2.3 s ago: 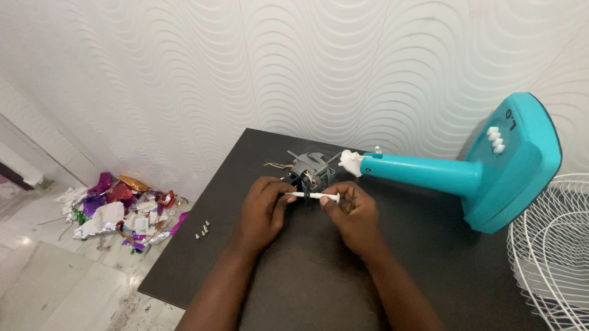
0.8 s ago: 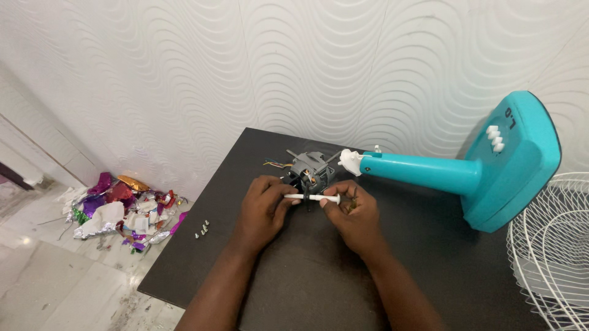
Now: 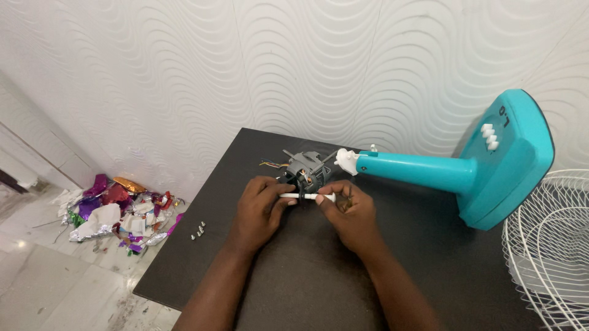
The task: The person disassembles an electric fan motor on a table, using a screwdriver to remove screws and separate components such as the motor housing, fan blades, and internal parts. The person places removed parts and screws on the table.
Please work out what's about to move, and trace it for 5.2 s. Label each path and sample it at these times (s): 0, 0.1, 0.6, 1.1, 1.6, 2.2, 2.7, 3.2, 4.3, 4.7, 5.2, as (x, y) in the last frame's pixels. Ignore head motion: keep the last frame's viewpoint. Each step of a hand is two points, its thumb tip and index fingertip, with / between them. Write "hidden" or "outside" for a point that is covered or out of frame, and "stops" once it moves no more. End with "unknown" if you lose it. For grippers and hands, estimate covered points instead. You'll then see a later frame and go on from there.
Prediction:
white plastic shaft: (297, 196) (297, 195) (299, 197) (299, 196) (299, 197) (300, 197) (302, 196) (300, 197) (301, 197) (302, 204) (307, 218)
black plastic gearbox cover: (302, 197) (302, 196) (301, 198) (302, 198) (303, 200) (303, 199) (302, 199) (304, 199) (303, 202) (303, 206) (312, 211)
left hand: (292, 200)/(291, 186) (293, 199)/(292, 185) (290, 197)/(290, 189) (290, 198)/(291, 188) (292, 200)/(291, 188) (289, 198)/(288, 190) (288, 200)/(292, 190) (295, 202)/(294, 187) (292, 199)/(289, 190) (294, 202)/(292, 189) (300, 209)/(296, 196)

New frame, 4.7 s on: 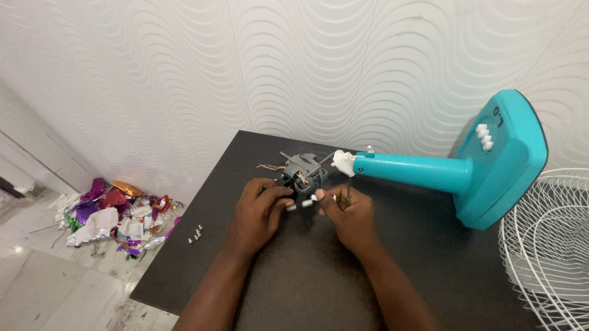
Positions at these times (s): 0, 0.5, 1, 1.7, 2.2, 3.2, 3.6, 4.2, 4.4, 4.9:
white plastic shaft: (299, 205) (304, 219) (304, 219) (305, 212) (305, 233) (307, 249) stops
white flared plastic knob: (322, 197) (328, 196) (321, 194) (325, 186) (318, 189) (301, 204) (272, 199) (257, 193) stops
black plastic gearbox cover: (300, 207) (309, 212) (312, 212) (309, 204) (308, 210) (307, 222) stops
left hand: (291, 203)/(289, 190) (297, 210)/(293, 197) (306, 220)/(301, 210) (302, 215)/(293, 213) (303, 217)/(302, 209) (302, 211)/(296, 201) (277, 201)/(272, 198) (261, 196)/(256, 187) (262, 198)/(256, 189) (260, 188)/(253, 172)
right hand: (320, 194)/(323, 205) (321, 196)/(325, 194) (317, 202)/(320, 194) (326, 192)/(327, 187) (320, 196)/(323, 191) (307, 212)/(308, 200) (313, 207)/(316, 199) stops

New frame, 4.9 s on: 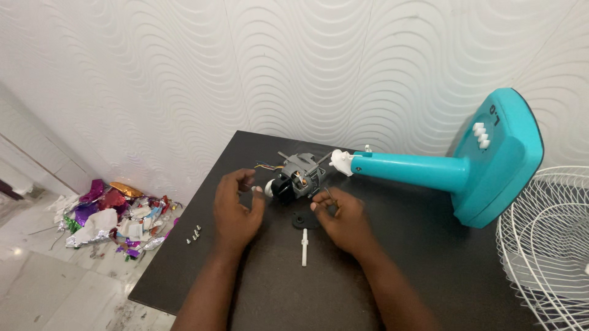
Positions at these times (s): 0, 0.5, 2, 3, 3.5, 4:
black plastic gearbox cover: (305, 222) (305, 222) (404, 251) (466, 287) (469, 281) (468, 280)
yellow-handled screwdriver: (333, 204) (333, 206) (443, 268) outside (546, 325) (532, 323)
left hand: (257, 188)/(250, 172) (292, 225)/(287, 221) (305, 218)/(304, 210) (445, 283)/(435, 268) (445, 276)/(440, 260) (439, 271)/(435, 259)
right hand: (312, 205)/(315, 200) (313, 208)/(317, 202) (415, 255)/(420, 259) (478, 294)/(479, 285) (473, 289)/(481, 277) (464, 291)/(472, 280)

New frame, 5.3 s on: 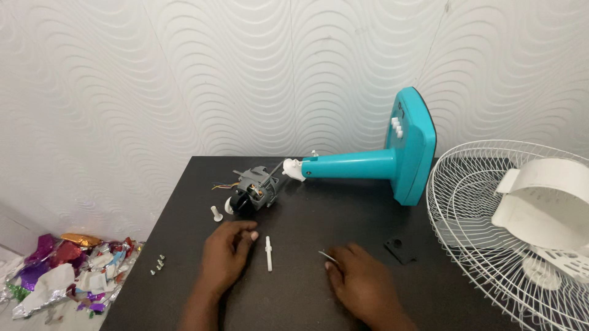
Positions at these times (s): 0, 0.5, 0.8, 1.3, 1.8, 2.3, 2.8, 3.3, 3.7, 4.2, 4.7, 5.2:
white plastic shaft: (269, 254) (281, 250) (283, 246) (326, 246) (363, 246) (410, 254) (423, 257) (423, 257) (427, 258) (422, 256) stops
yellow-handled screwdriver: (332, 259) (322, 261) (328, 247) (347, 249) stops
left hand: (253, 234)/(254, 223) (267, 244)/(272, 239) (267, 242)/(269, 238) (305, 241)/(310, 235) (346, 236)/(352, 225) (390, 263)/(386, 231) (407, 270)/(392, 239) (407, 262)/(384, 241) (402, 263)/(387, 242) (403, 262)/(389, 238) (383, 239)/(375, 226) (295, 240)/(290, 234)
right hand: (329, 266)/(329, 253) (327, 276)/(323, 240) (327, 264)/(326, 235) (341, 259)/(344, 249) (373, 267)/(378, 259) (415, 275)/(424, 271) (421, 277)/(431, 273) (417, 278)/(426, 280) (413, 275)/(430, 275) (411, 274)/(427, 266) (415, 273)/(431, 274) (386, 280)/(397, 286)

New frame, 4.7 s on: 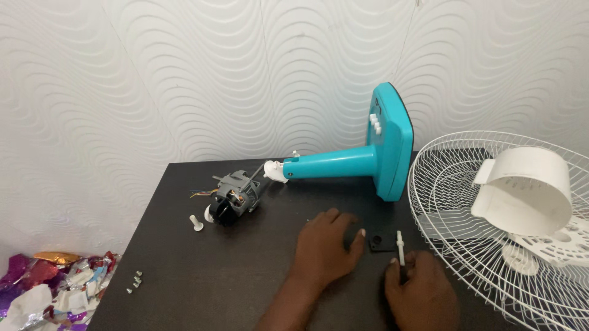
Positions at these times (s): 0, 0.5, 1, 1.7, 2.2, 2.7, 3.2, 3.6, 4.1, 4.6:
white flared plastic knob: (196, 222) (196, 222) (196, 222) (217, 233) (264, 244) (296, 227) (355, 229) (387, 222) (390, 223) (384, 223)
left hand: (360, 233)/(351, 221) (273, 241)/(269, 235) (208, 231)/(193, 232) (227, 240)/(215, 242) (269, 252)/(260, 247) (297, 236)/(297, 228) (346, 239)/(343, 229) (331, 228)/(328, 219) (329, 226)/(326, 218) (305, 214)/(301, 204)
right hand: (394, 264)/(410, 264) (367, 274)/(378, 278) (284, 288)/(290, 284) (264, 273)/(272, 273) (270, 253)/(276, 237) (296, 232)/(301, 223) (351, 236)/(360, 228) (383, 226)/(391, 225) (384, 224)/(397, 225) (338, 245)/(347, 235)

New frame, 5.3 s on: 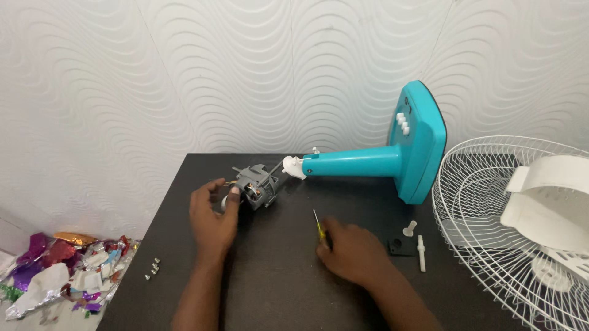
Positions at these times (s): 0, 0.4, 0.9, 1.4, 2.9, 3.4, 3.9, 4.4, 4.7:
yellow-handled screwdriver: (322, 235) (300, 218) (296, 212) (295, 211) (287, 207) (288, 207) (288, 199) (289, 204) (292, 205)
left hand: (235, 188)/(224, 182) (255, 196)/(233, 193) (268, 207)/(234, 187) (262, 206)/(229, 178) (255, 204)/(250, 187) (253, 195)/(233, 172) (264, 205)/(230, 181) (266, 206)/(225, 184) (264, 211)/(221, 177)
right hand: (321, 247)/(328, 230) (301, 228)/(309, 217) (295, 223)/(306, 213) (296, 224)/(303, 214) (290, 220)/(294, 210) (291, 220)/(294, 210) (290, 214)/(296, 200) (290, 214)/(295, 203) (295, 209)/(299, 199)

